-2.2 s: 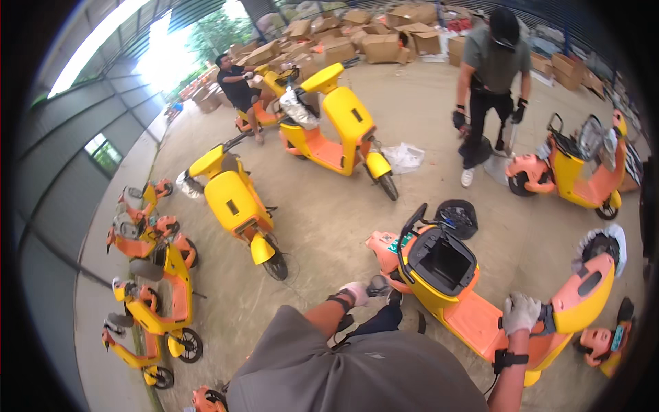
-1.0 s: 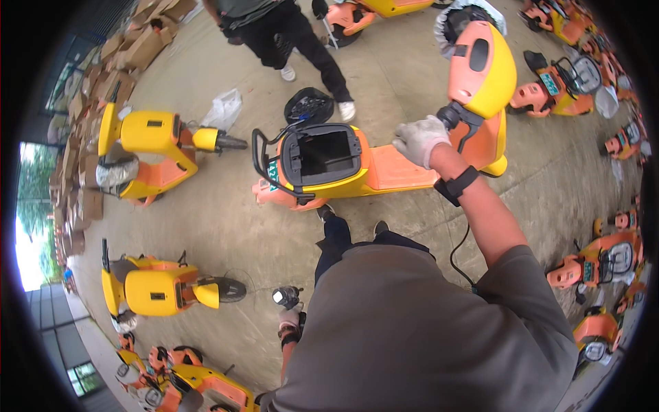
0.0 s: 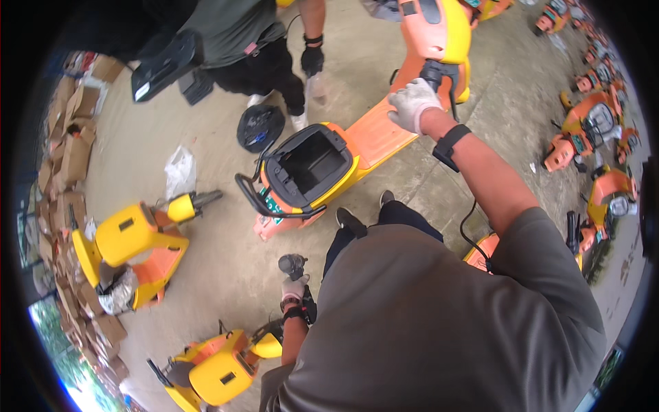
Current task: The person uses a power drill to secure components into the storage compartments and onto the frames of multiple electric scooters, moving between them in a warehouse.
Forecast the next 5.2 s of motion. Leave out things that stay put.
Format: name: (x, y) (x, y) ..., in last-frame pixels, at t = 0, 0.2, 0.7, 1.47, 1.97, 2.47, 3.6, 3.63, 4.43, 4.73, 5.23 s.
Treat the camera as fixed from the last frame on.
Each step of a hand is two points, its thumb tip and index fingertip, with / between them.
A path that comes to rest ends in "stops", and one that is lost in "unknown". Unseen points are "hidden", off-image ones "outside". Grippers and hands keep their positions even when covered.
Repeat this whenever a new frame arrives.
gray and black cordless power drill: (293, 268) (290, 272) (296, 269) (279, 219) (277, 209) (305, 172) (240, 183) (243, 182) (253, 178) stops
left hand: (305, 277)/(301, 279) (304, 287)/(302, 284) (309, 279)/(303, 280) (296, 232)/(286, 227) (296, 219)/(287, 218) (321, 185)/(312, 184) (251, 196)/(243, 190) (256, 193)/(248, 189) (271, 187)/(258, 189) stops
right hand: (393, 114)/(400, 108) (391, 116)/(394, 116) (405, 112)/(409, 111) (399, 113)/(406, 108) (398, 119)/(404, 113) (399, 120)/(405, 115) (392, 120)/(392, 120) stops

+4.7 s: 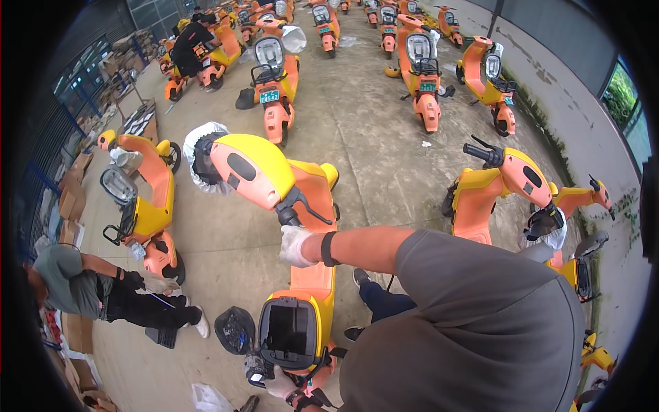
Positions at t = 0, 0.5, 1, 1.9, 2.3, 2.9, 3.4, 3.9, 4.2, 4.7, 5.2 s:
gray and black cordless power drill: (258, 370) (260, 369) (265, 368) (265, 365) (265, 362) (264, 360) (267, 363) (266, 362) (266, 362) (265, 362) (273, 366)
left hand: (276, 366)/(271, 376) (278, 367)/(270, 376) (282, 368)/(275, 374) (284, 366)/(274, 371) (283, 366)/(273, 371) (283, 360)/(276, 369) (285, 362)/(281, 369) (285, 360)/(282, 370) (285, 361)/(282, 370) (285, 361)/(281, 370) (294, 365)/(289, 372)
right hand: (303, 258)/(300, 255) (301, 257)/(300, 256) (300, 253)/(299, 253) (301, 252)/(301, 250) (297, 259)/(303, 253) (302, 245)/(310, 238) (300, 248)/(306, 240) (298, 246)/(303, 237) (299, 248)/(305, 239) stops

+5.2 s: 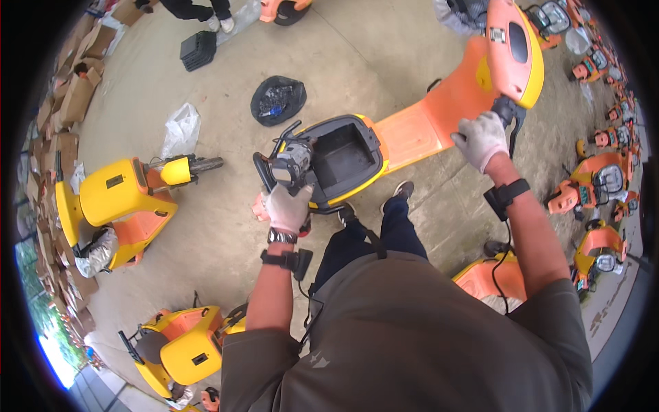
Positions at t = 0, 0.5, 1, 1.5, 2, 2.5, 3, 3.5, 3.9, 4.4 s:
gray and black cordless power drill: (291, 166) (324, 186) (334, 212) (342, 215) (338, 214) (323, 188) (348, 149) (328, 158) (338, 183) (327, 175)
left hand: (310, 188)/(294, 187) (336, 212)/(315, 201) (338, 233)/(328, 221) (340, 236)/(332, 224) (338, 236)/(329, 225) (338, 210)/(332, 207) (336, 167)/(326, 151) (330, 180)/(315, 170) (338, 205)/(326, 194) (340, 196)/(328, 190)
right hand: (457, 135)/(467, 137) (457, 127)/(466, 127) (448, 133)/(458, 136) (450, 131)/(459, 134) (450, 132)/(459, 135) (446, 133)/(455, 139) (442, 135)/(450, 138) (440, 135)/(448, 138) (443, 134)/(449, 137) (459, 129)/(469, 133)

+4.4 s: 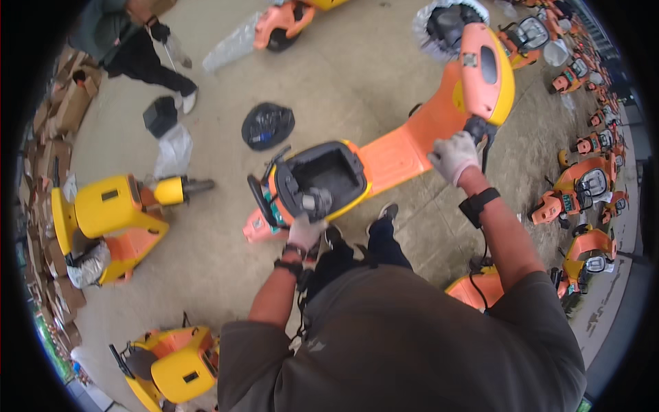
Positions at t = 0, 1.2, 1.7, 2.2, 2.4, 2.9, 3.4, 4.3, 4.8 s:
gray and black cordless power drill: (314, 203) (334, 187) (308, 195) (319, 241) (293, 268) (303, 273) (314, 279) (362, 230) (403, 219)
left hand: (327, 221)/(316, 216) (345, 205)/(330, 201) (324, 213)/(312, 211) (322, 265)/(316, 255) (301, 294)/(293, 288) (303, 275)/(293, 273) (325, 294)/(313, 293) (366, 248)/(355, 248) (406, 174)/(394, 173)
right hand: (433, 155)/(442, 158) (432, 162)/(442, 162) (432, 156)/(441, 156) (431, 156)/(441, 157) (427, 156)/(435, 158) (410, 208)/(409, 203) (455, 241)/(451, 242) (496, 217)/(493, 219) (506, 210)/(503, 213)

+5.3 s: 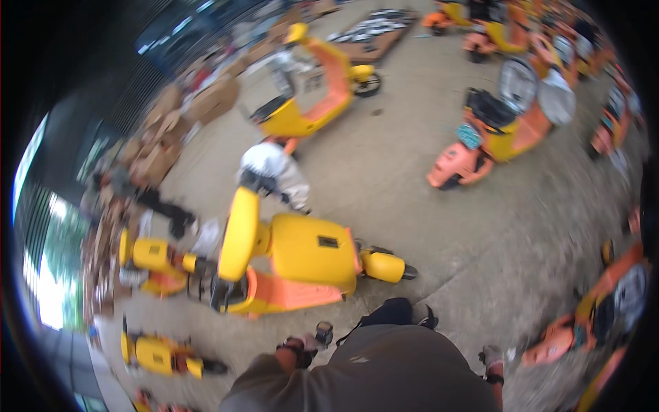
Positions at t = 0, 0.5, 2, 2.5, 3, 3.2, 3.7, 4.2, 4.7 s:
gray and black cordless power drill: (322, 334) (370, 322) (445, 269) hidden hidden hidden (334, 185) (304, 190) (311, 182)
left hand: (323, 350)/(314, 351) (379, 339)/(366, 341) (462, 282)/(462, 294) (419, 262)/(423, 270) (400, 247)/(408, 255) (398, 230)/(406, 240) (365, 188)/(375, 200) (330, 186)/(342, 193) (335, 175)/(342, 171)
right hand: (485, 347)/(481, 352) (523, 302)/(522, 306) (458, 144)/(460, 147) (424, 133)/(428, 135) (374, 127)/(377, 128) (348, 128)/(352, 128) (312, 119)/(315, 120) (314, 117)/(316, 117) (246, 147)/(249, 147)

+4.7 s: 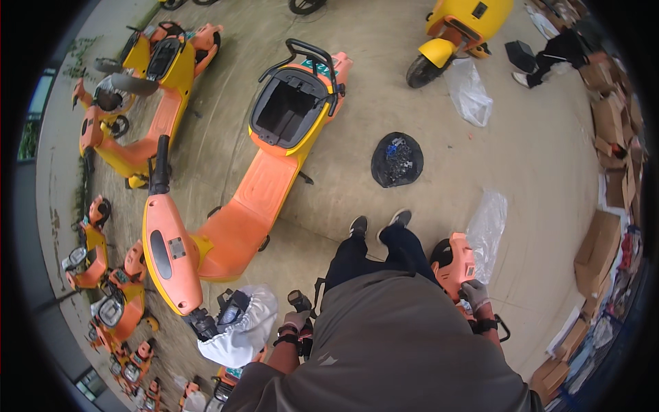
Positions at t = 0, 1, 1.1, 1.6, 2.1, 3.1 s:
gray and black cordless power drill: (300, 303) (374, 161) (384, 155) (408, 158) (410, 164) hidden
left hand: (304, 313)/(303, 318) (371, 188)/(369, 182) (372, 180)/(375, 176) (384, 181)/(390, 179) (353, 195)/(351, 189) unknown
right hand: (464, 285)/(461, 287) (445, 263)/(443, 267) (419, 255)/(417, 258) (408, 270)/(403, 275) (399, 251)/(398, 253) (411, 286)/(405, 289)

